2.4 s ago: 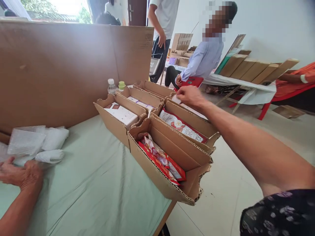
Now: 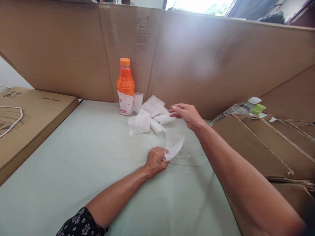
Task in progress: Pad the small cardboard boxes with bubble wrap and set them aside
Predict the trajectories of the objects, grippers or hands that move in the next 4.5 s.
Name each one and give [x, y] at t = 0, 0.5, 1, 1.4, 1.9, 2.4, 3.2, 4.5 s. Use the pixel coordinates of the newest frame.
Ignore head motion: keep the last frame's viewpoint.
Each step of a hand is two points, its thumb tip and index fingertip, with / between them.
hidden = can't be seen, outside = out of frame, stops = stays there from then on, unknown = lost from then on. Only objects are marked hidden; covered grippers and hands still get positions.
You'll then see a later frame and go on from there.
long bubble wrap sheet: [176, 147] [172, 139] [136, 109] [137, 107] [134, 106] stops
left hand: [165, 160]/[169, 156] [166, 148]/[166, 149] [139, 117]/[129, 107] [149, 127]/[148, 117] [156, 131]/[155, 129] [164, 135]/[166, 129] [100, 220]/[109, 201] [94, 226]/[98, 209]
right hand: [172, 108]/[171, 110] [191, 140]/[189, 137] [192, 141]/[187, 138] [192, 141]/[186, 138] [192, 142]/[186, 138] [190, 142]/[185, 139] [184, 141]/[179, 138] [147, 211]/[149, 190]

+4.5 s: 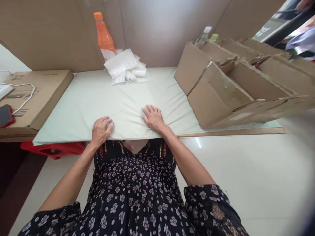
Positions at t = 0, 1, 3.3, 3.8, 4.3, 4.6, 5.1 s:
small cardboard box with red snack packets: [226, 95] [225, 93] [125, 85] [119, 82] [113, 77] [112, 73] [112, 73]
long bubble wrap sheet: [121, 63] [121, 63] [114, 39] [146, 77] [146, 77] [150, 89] [147, 97]
left hand: [112, 123]/[113, 121] [112, 124]/[113, 123] [110, 103]/[109, 103] [110, 102]/[106, 103] [106, 98]/[101, 95] [119, 115]/[120, 110] [145, 119]/[149, 111]
right hand: [142, 116]/[142, 109] [213, 98]/[222, 106] [131, 41]/[132, 42] [164, 88]/[165, 87] [146, 94]/[141, 89] [164, 106]/[158, 104] [155, 119]/[152, 118]

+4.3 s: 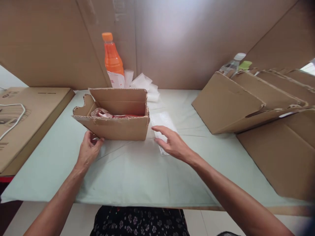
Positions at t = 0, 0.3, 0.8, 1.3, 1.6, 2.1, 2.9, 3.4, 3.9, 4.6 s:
small cardboard box with red snack packets: [114, 117] [113, 118] [113, 118] [113, 118] [113, 118] [113, 118] [113, 118] [108, 112] [107, 112] [138, 123]
long bubble wrap sheet: [165, 128] [164, 132] [165, 161] [160, 159] [156, 171] [154, 165] [149, 157] [114, 106] [115, 109] [115, 109]
left hand: [103, 138]/[98, 131] [119, 170]/[121, 160] [156, 182]/[164, 171] [151, 166]/[150, 151] [153, 188]/[160, 178] [146, 172]/[142, 156] [128, 170]/[119, 142] [92, 130]/[93, 113] [88, 132]/[58, 113] [119, 159]/[107, 135]
right hand: [158, 140]/[151, 130] [180, 151]/[171, 147] [172, 186]/[166, 179] [169, 182]/[163, 175] [168, 184]/[160, 179] [165, 174]/[159, 166] [163, 165]/[155, 157] [126, 110]/[130, 110] [139, 97]/[134, 95] [155, 135]/[159, 129]

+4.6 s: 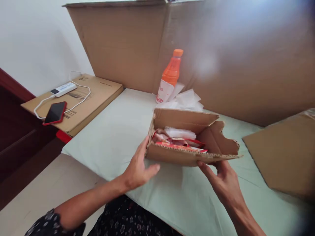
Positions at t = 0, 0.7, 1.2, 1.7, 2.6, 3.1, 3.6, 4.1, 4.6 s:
small cardboard box with red snack packets: [187, 139] [126, 120] [97, 81] [104, 75] [107, 76] stops
small cardboard box with a white carton: [283, 157] [283, 157] [283, 157] [283, 157] outside [186, 153] [159, 122] [151, 117] [158, 119]
clear bubble wrap sheet: hidden hidden hidden hidden [201, 126] [200, 123] [199, 120] [198, 118] [216, 148]
left hand: [157, 164]/[151, 138] [119, 145]/[98, 125] [102, 99]/[80, 84] [116, 96]/[102, 88] [152, 154]/[153, 144] [157, 171]/[151, 146] [152, 136]/[144, 129] stops
right hand: [199, 158]/[202, 152] [143, 129]/[148, 118] [145, 130]/[146, 122] [146, 131]/[143, 124] outside outside [200, 147]/[190, 137] [187, 124]/[185, 118] [255, 150]/[255, 147]

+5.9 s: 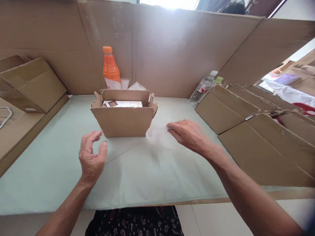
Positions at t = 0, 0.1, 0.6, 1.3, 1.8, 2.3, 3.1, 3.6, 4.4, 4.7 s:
small cardboard box with a white carton: [124, 115] [124, 115] [124, 115] [124, 115] [124, 115] [124, 115] [124, 115] [124, 115] [124, 109] [122, 108]
clear bubble wrap sheet: [160, 136] [150, 147] [153, 172] [151, 152] [153, 156] [146, 167] [139, 178] [150, 167] [155, 109] [151, 107]
left hand: [106, 142]/[104, 132] [132, 154]/[127, 137] [139, 180]/[141, 175] [143, 176]/[138, 153] [141, 171]/[148, 171] [144, 183]/[149, 174] [136, 178]/[127, 157] [113, 128]/[113, 111] [105, 117]/[114, 112] [106, 117]/[115, 111]
right hand: [168, 129]/[168, 132] [166, 140]/[170, 146] [169, 141]/[170, 144] [160, 161]/[158, 151] [158, 174]/[152, 171] [158, 183]/[152, 178] [150, 183]/[145, 173] [160, 164]/[156, 165] [147, 107]/[155, 102] [145, 102]/[146, 102]

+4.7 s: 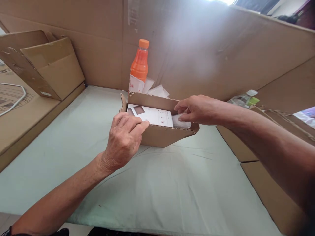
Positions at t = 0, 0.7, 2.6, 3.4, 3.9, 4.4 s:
small cardboard box with a white carton: [157, 121] [154, 122] outside outside [10, 110] [10, 110]
small cardboard box with white and purple cartons: [239, 141] [239, 141] [239, 141] [239, 141] [260, 137] [212, 157]
clear bubble wrap sheet: [181, 122] [176, 117] hidden hidden hidden hidden
left hand: [135, 128]/[149, 125] [123, 134]/[117, 115] [2, 132]/outside [134, 161]/[133, 150] [135, 161]/[134, 151] [137, 165]/[133, 146]
right hand: [176, 115]/[177, 114] [182, 138]/[181, 130] [127, 153]/[125, 140] [212, 158]/[210, 149] [286, 140]/[289, 151] [254, 194]/[241, 190]

